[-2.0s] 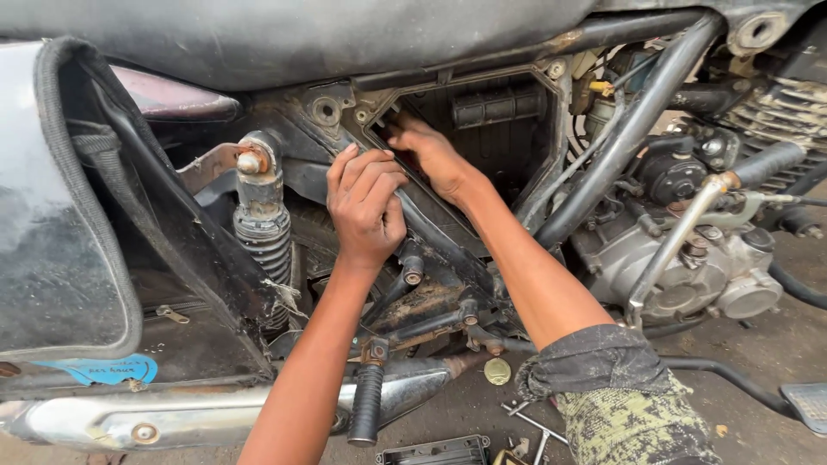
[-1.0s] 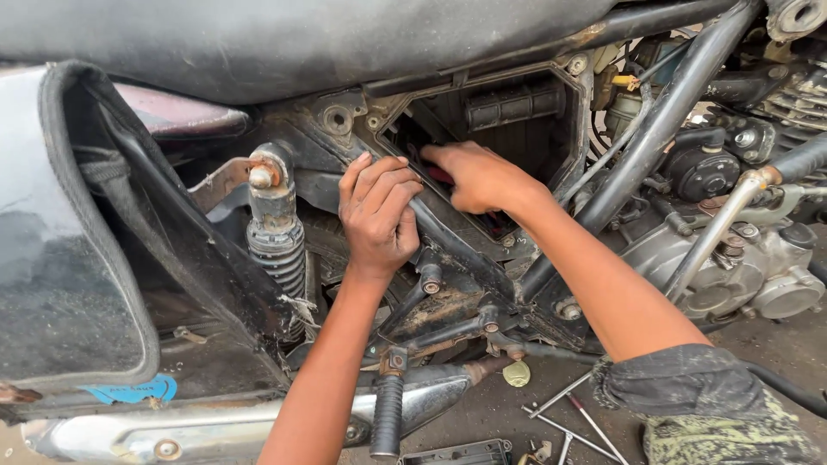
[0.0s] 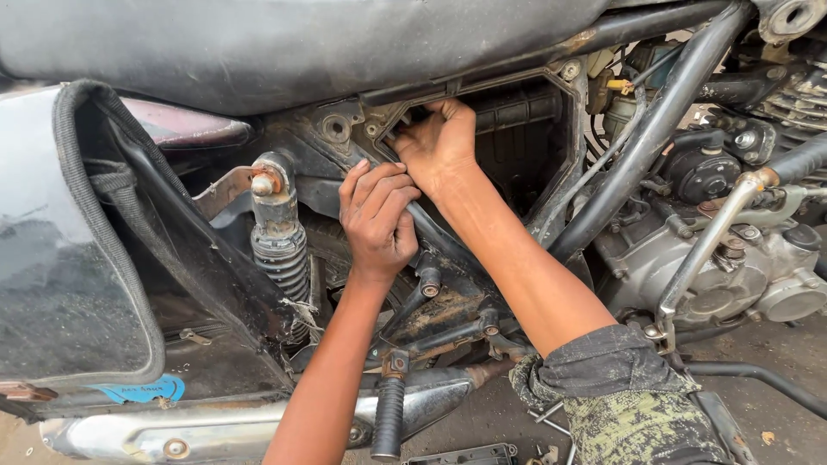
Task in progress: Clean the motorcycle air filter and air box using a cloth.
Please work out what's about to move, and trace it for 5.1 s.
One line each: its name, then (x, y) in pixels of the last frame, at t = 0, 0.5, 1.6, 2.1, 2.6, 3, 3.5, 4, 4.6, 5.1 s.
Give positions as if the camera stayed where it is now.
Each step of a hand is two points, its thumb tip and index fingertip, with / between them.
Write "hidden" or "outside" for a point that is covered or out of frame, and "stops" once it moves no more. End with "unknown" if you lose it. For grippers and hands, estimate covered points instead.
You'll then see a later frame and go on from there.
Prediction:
right hand: (430, 97)/(409, 90) (413, 164)/(395, 155) (411, 146)/(392, 131) (417, 107)/(395, 109) (415, 159)/(393, 134) (411, 160)/(397, 139) (390, 130)/(384, 131) (403, 120)/(381, 129) (413, 115)/(392, 117) (394, 138)/(383, 142)

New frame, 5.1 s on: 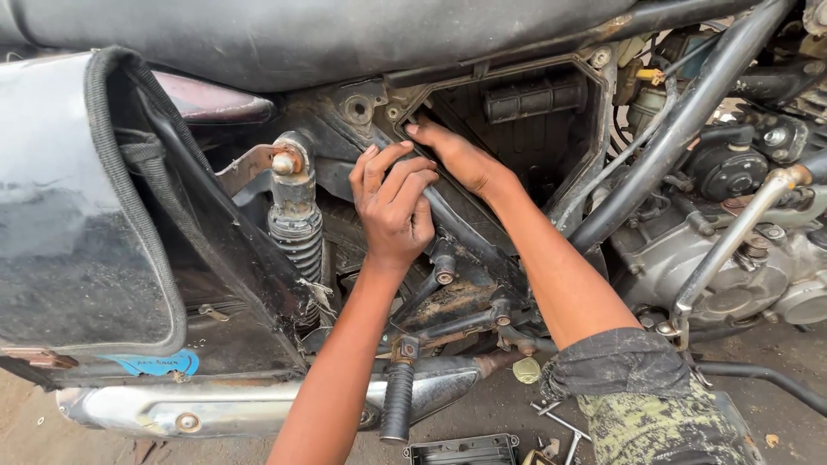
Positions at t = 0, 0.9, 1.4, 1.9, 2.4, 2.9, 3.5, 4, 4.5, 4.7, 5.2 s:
right hand: (413, 126)/(401, 130) (445, 151)/(442, 148) (415, 127)/(404, 136) (411, 125)/(397, 135) (416, 125)/(409, 127) (431, 121)/(418, 121) (415, 130)/(404, 129) (409, 132)/(404, 134) (395, 128)/(390, 117) (411, 132)/(411, 123) (413, 132)/(407, 140)

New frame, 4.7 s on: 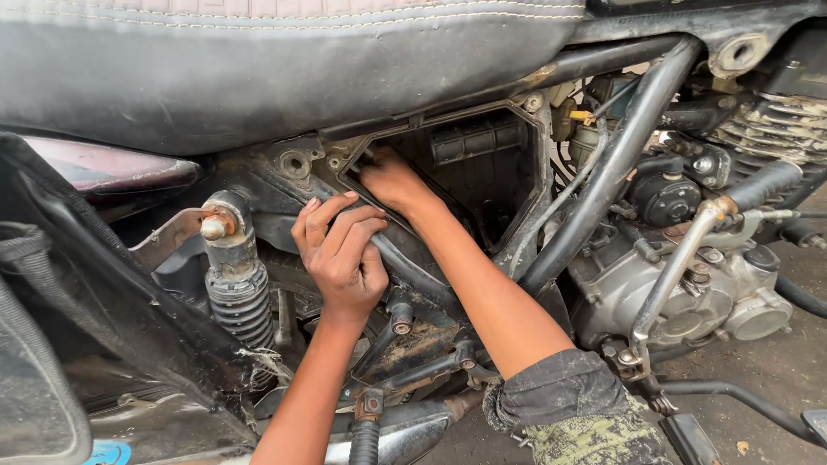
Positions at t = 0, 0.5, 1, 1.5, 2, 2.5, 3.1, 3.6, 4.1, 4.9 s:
red and navy cloth: hidden hidden (385, 166) (521, 206) (429, 229) (445, 242) (475, 252) (430, 230) (437, 222) (476, 217)
right hand: (362, 172)/(362, 162) (363, 175)/(358, 182) (399, 183)/(385, 180) (579, 152)/(554, 155) (385, 179)/(388, 178) (433, 236)/(430, 237) (453, 236)/(462, 235) (403, 163)/(392, 172) (425, 180)/(402, 180) (498, 190)/(485, 166)

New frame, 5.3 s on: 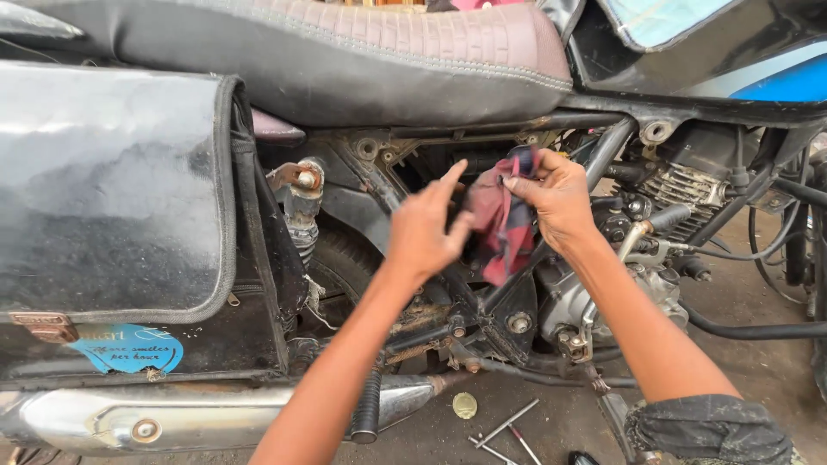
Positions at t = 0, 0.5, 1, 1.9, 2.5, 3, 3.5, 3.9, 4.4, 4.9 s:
red and navy cloth: (501, 213) (490, 200) (505, 201) (504, 168) (509, 165) (434, 177) (421, 177) (420, 179) (435, 177) (449, 174)
left hand: (469, 216)/(460, 165) (473, 206)/(474, 183) (518, 216)/(513, 216) (497, 165)/(495, 153) (501, 162)/(469, 142) (424, 207)/(427, 190) (402, 227)/(408, 213) (395, 229)/(404, 220) stops
right hand: (505, 185)/(508, 162) (575, 168)/(574, 159) (564, 180)/(556, 174) (532, 179)/(530, 162) (515, 182)/(504, 175) (440, 167)/(449, 149) (443, 158)/(443, 150) (424, 183)/(427, 165) (427, 161)/(454, 131) (487, 160)/(503, 144)

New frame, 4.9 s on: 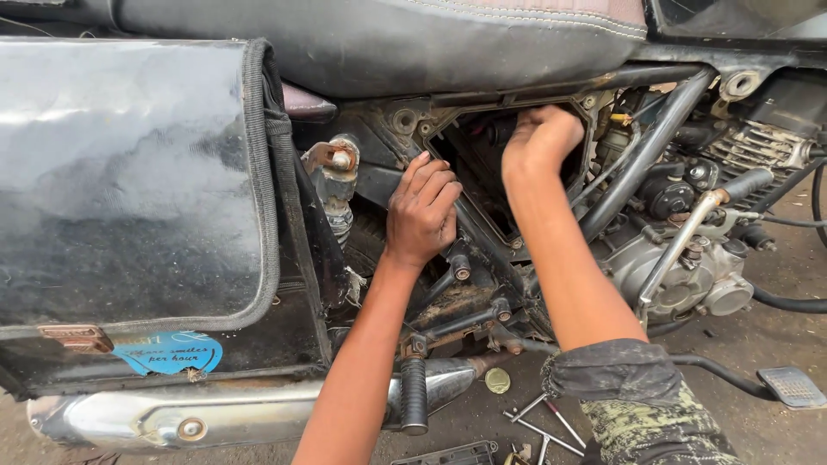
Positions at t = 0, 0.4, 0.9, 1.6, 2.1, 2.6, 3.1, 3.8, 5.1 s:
red and navy cloth: (491, 132) (497, 130) (516, 134) (506, 209) (507, 201) (517, 223) (514, 203) (512, 208) (548, 218)
right hand: (536, 114)/(553, 95) (498, 133)/(520, 102) (546, 146)/(527, 105) (506, 211)/(497, 192) (519, 200)/(499, 188) (539, 228)/(513, 213) (538, 208)/(514, 191) (523, 202)/(496, 191) (525, 217)/(520, 210)

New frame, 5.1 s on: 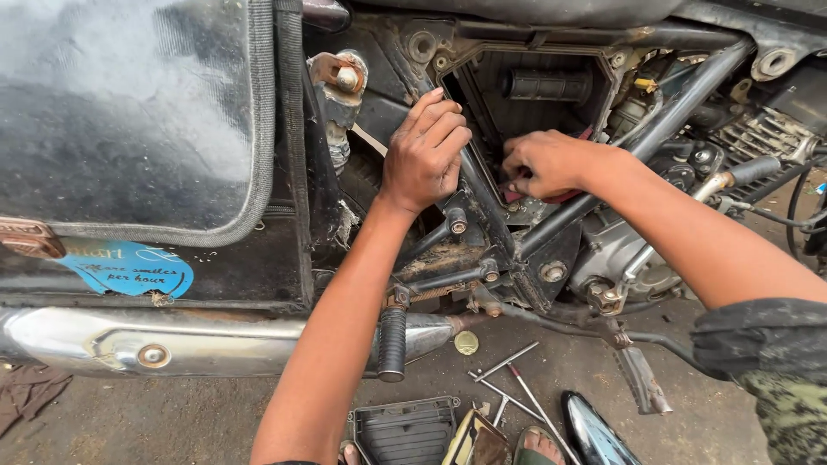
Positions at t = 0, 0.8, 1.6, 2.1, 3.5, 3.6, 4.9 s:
red and navy cloth: (543, 192) (552, 203) (503, 152) (472, 120) (478, 102) (473, 102) (491, 77)
right hand: (520, 188)/(515, 180) (547, 197)/(536, 194) (504, 178)/(501, 169) (496, 78)/(496, 81) (490, 108)/(485, 89) (484, 106)/(482, 86) (509, 68)/(515, 60)

